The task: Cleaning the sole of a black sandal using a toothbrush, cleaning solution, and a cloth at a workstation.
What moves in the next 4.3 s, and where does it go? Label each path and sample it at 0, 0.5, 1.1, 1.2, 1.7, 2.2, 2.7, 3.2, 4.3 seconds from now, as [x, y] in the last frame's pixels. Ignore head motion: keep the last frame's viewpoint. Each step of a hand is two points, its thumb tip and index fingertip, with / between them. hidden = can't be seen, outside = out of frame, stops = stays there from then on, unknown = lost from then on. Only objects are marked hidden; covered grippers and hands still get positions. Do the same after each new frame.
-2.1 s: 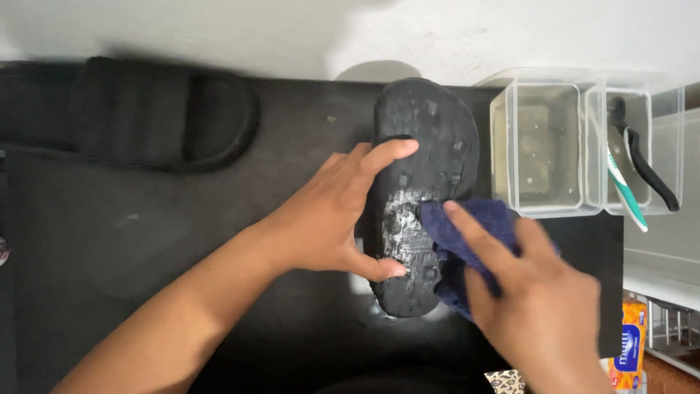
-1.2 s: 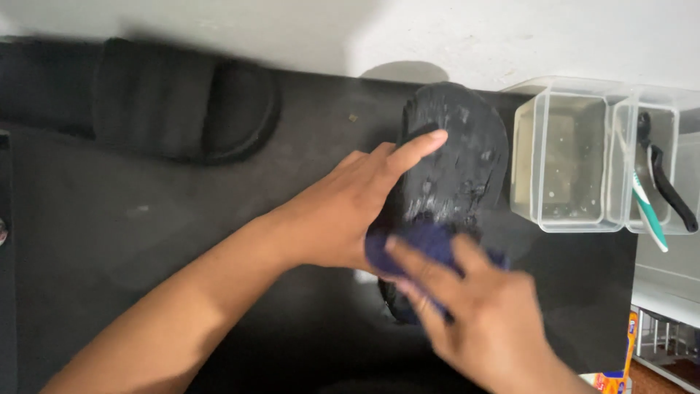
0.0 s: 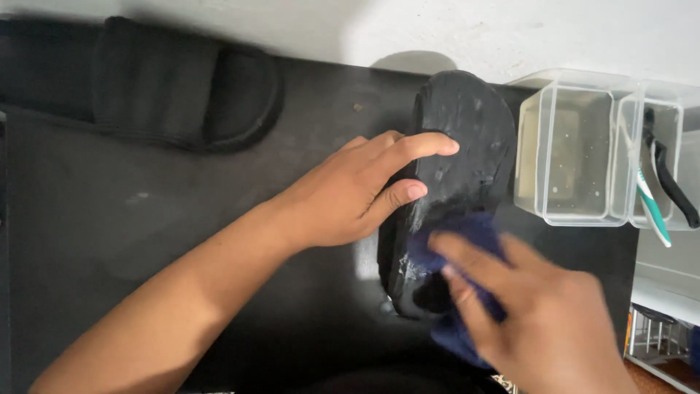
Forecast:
dark blue cloth: [465, 268] [431, 286] [421, 296] [447, 270] [453, 296] [494, 242] [481, 309] [603, 254] [603, 254]
left hand: [422, 188]/[450, 149] [421, 185]/[450, 151] [418, 189]/[448, 155] [418, 189]/[448, 153] [423, 185]/[452, 150] [425, 187]/[449, 149] [423, 188]/[445, 150] [418, 187]/[444, 147] [421, 203]/[440, 144]
right hand: [452, 272]/[436, 234] [424, 315]/[395, 280] [415, 332]/[390, 294] [444, 294]/[417, 262] [451, 325]/[422, 291] [482, 232]/[488, 192] [484, 337]/[446, 307] [596, 317]/[573, 291] [587, 252]/[648, 245]

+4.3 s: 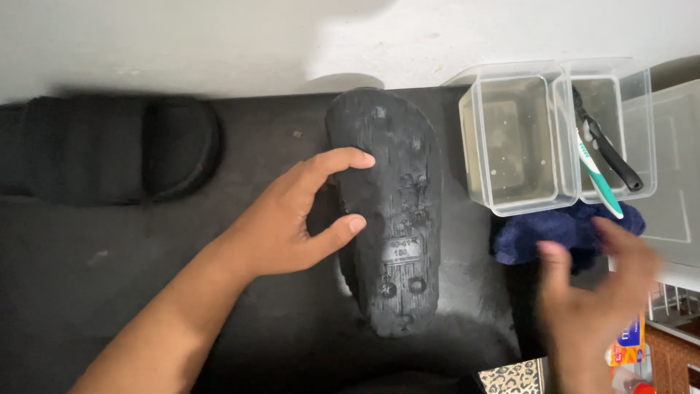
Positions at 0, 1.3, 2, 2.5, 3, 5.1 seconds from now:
black slide sandal: [392, 210] [389, 211] [392, 217] [392, 208] [394, 212] [385, 162]
white and green toothbrush: [588, 162] [637, 158] [634, 160] [611, 123] [560, 185] [580, 171]
left hand: [359, 222]/[367, 164] [364, 243]/[365, 166] [366, 241]/[368, 161] [368, 239]/[369, 160] [367, 236]/[368, 158] [368, 212]/[368, 140]
right hand: [547, 237]/[603, 222] [645, 183]/[644, 188] [671, 177]/[622, 183] [624, 123]/[626, 127] [574, 184]/[573, 186] [575, 185]/[573, 182]

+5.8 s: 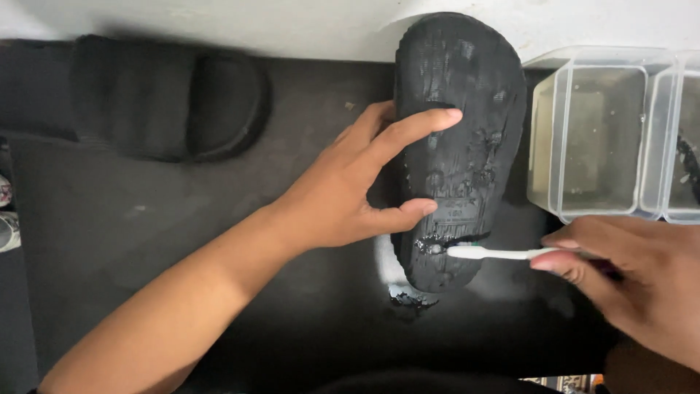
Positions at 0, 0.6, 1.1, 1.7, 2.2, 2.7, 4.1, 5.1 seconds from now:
white and green toothbrush: [541, 254] [500, 263] [524, 273] [520, 273] [508, 255] [521, 259] [569, 254] [542, 281]
right hand: [533, 266]/[536, 256] [493, 281]/[509, 281] [517, 282]/[530, 284] [513, 287]/[532, 282] [514, 269]/[527, 267] [525, 267]/[520, 260] [572, 264]/[559, 253] [535, 298]/[531, 280]

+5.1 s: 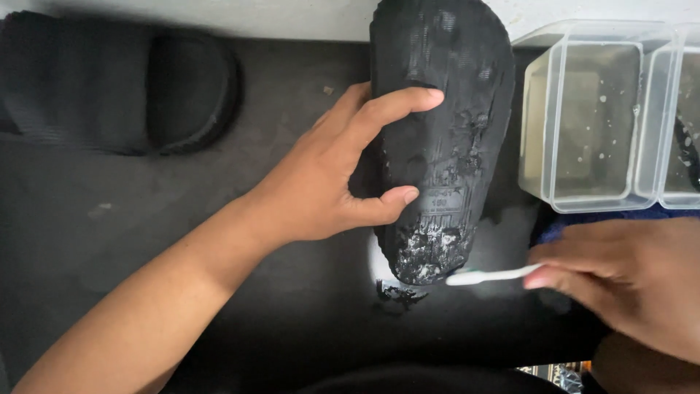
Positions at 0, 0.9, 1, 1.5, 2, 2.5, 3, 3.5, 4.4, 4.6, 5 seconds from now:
white and green toothbrush: [536, 269] [541, 264] [511, 272] [534, 235] [489, 259] [481, 272] [533, 242] [537, 238] [549, 237] [472, 246] [545, 249]
right hand: [529, 288]/[525, 269] [534, 277]/[530, 263] [513, 283]/[513, 274] [529, 247]/[536, 235] [482, 271]/[494, 267] [475, 287]/[484, 281] [525, 251]/[534, 242] [527, 251]/[535, 240] [538, 249]/[544, 240] [476, 258]/[484, 250] [554, 249]/[531, 238]

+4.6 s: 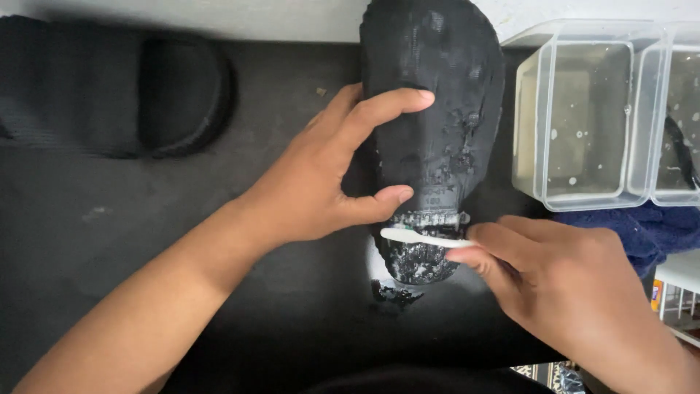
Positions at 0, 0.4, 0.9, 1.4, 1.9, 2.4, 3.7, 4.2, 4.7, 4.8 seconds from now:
white and green toothbrush: [468, 244] [540, 246] [506, 243] [509, 249] [543, 245] [519, 257] [510, 272] [532, 262] [504, 279] [476, 282]
right hand: [472, 256]/[480, 248] [548, 245]/[527, 236] [512, 260]/[504, 245] [518, 259]/[509, 246] [549, 253]/[541, 243] [527, 266]/[517, 253] [511, 279]/[503, 270] [535, 274]/[521, 261] [502, 291]/[494, 278] [479, 291]/[477, 285]

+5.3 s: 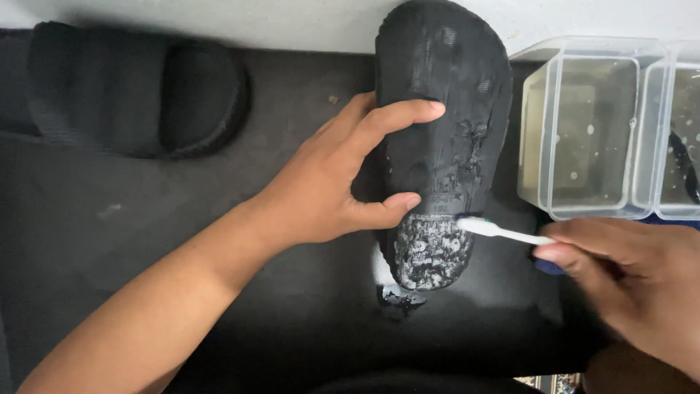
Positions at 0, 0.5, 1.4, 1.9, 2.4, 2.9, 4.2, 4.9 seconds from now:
white and green toothbrush: [545, 241] [484, 252] [495, 267] [497, 266] [488, 254] [482, 248] [665, 213] [681, 170]
right hand: [547, 252]/[544, 244] [491, 264]/[487, 251] [496, 283]/[497, 277] [498, 279]/[499, 267] [486, 266]/[489, 253] [480, 270]/[479, 254] [665, 232]/[657, 198] [691, 185]/[695, 175]

